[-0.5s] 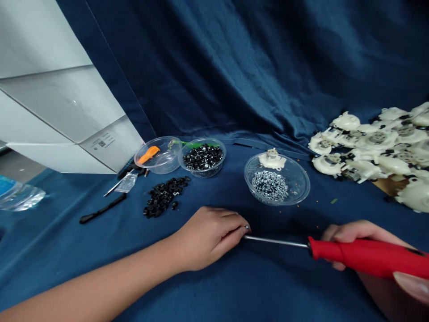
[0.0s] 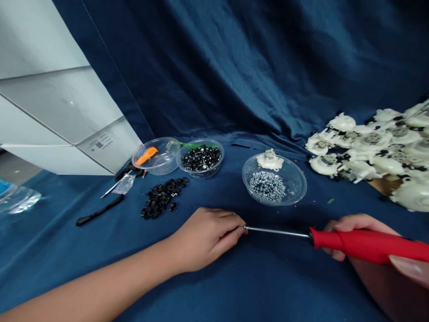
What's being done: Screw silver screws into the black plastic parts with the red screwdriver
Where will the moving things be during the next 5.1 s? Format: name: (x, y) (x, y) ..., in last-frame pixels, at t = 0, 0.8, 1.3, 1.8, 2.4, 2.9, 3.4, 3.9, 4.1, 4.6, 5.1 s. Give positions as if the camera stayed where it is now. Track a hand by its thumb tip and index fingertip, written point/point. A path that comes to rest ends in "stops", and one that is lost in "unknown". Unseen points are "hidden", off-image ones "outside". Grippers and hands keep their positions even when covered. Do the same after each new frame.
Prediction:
red-handled screwdriver: hidden (342, 234) (344, 227) (343, 226) (338, 224) (338, 224) (336, 224) (335, 225) stops
small black plastic part: hidden hidden hidden (234, 213) (237, 206) (229, 204) (234, 201) (235, 202) stops
silver screw: (245, 227) (246, 229) (249, 217) (246, 218) (245, 210) (245, 209) (241, 202) (240, 201) (241, 201) (240, 203) (240, 204)
left hand: (245, 231)/(245, 238) (245, 233)/(245, 240) (247, 234)/(254, 227) (235, 208)/(239, 221) (236, 204)/(242, 202) (230, 201)/(233, 200) (232, 196)/(238, 196) (235, 203)/(243, 197) (235, 203)/(244, 200) stops

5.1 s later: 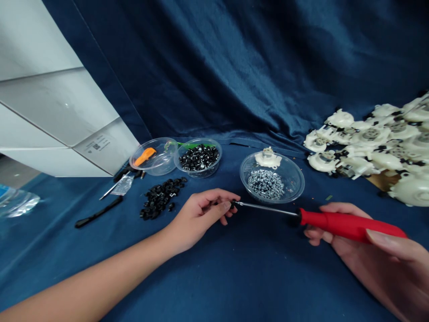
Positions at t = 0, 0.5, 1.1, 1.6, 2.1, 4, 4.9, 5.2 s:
red-handled screwdriver: (330, 222) (324, 220) (325, 220) (323, 220) (321, 221) (314, 216) (317, 216) (320, 216)
right hand: (368, 223)/(323, 211) (349, 216)/(323, 211) (358, 223)/(344, 210) (358, 222)/(347, 213) (349, 226)/(337, 216) (342, 220)/(331, 211) (351, 221)/(336, 213) (347, 218)/(340, 208)

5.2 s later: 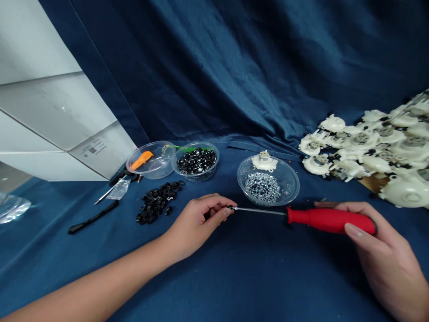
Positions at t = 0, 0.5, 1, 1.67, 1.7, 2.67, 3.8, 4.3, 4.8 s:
right hand: (341, 220)/(334, 211) (340, 219)/(326, 217) (349, 220)/(334, 216) (346, 223)/(341, 216) (347, 224)/(341, 218) (341, 221)/(333, 218) (343, 224)/(333, 231) (342, 220)/(331, 212) (342, 221)/(332, 207)

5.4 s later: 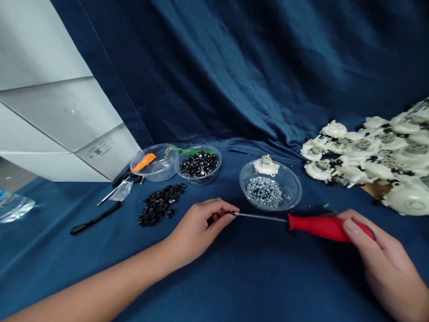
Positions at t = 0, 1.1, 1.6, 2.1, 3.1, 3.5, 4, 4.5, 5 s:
right hand: (341, 228)/(332, 227) (345, 232)/(342, 220) unknown

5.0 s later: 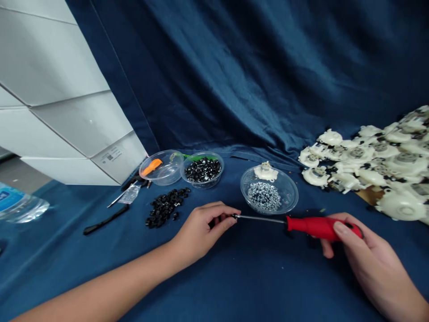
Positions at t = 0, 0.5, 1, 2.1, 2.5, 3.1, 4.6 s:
red-handled screwdriver: (310, 226) (315, 212) (322, 201) (316, 221) (313, 218) (321, 222) (340, 232)
small black plastic part: (235, 216) (272, 241) (367, 306) (367, 306) (367, 306) (294, 294) (233, 215)
left hand: (235, 218)/(243, 214) (227, 193)/(236, 185) (262, 217)/(264, 217) (286, 267)/(302, 247) (294, 276)/(304, 271) (271, 271)/(286, 266) (231, 218)/(248, 212)
right hand: (335, 226)/(325, 229) (355, 211)/(326, 210) (358, 213)/(336, 197) (329, 239)/(329, 222) (328, 234)/(323, 218) (341, 243)/(334, 222) (353, 251)/(355, 220)

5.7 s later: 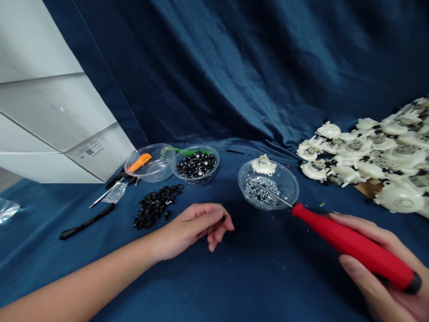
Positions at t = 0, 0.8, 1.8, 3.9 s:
red-handled screwdriver: (325, 229) (342, 235) (346, 255) hidden
silver screw: hidden hidden (246, 189) (230, 219)
left hand: (225, 210)/(230, 232) (223, 210)/(222, 235) (225, 217)/(238, 217) (228, 213)/(227, 232)
right hand: (337, 252)/(335, 219) (351, 267)/(346, 224) (377, 291)/(346, 238) unknown

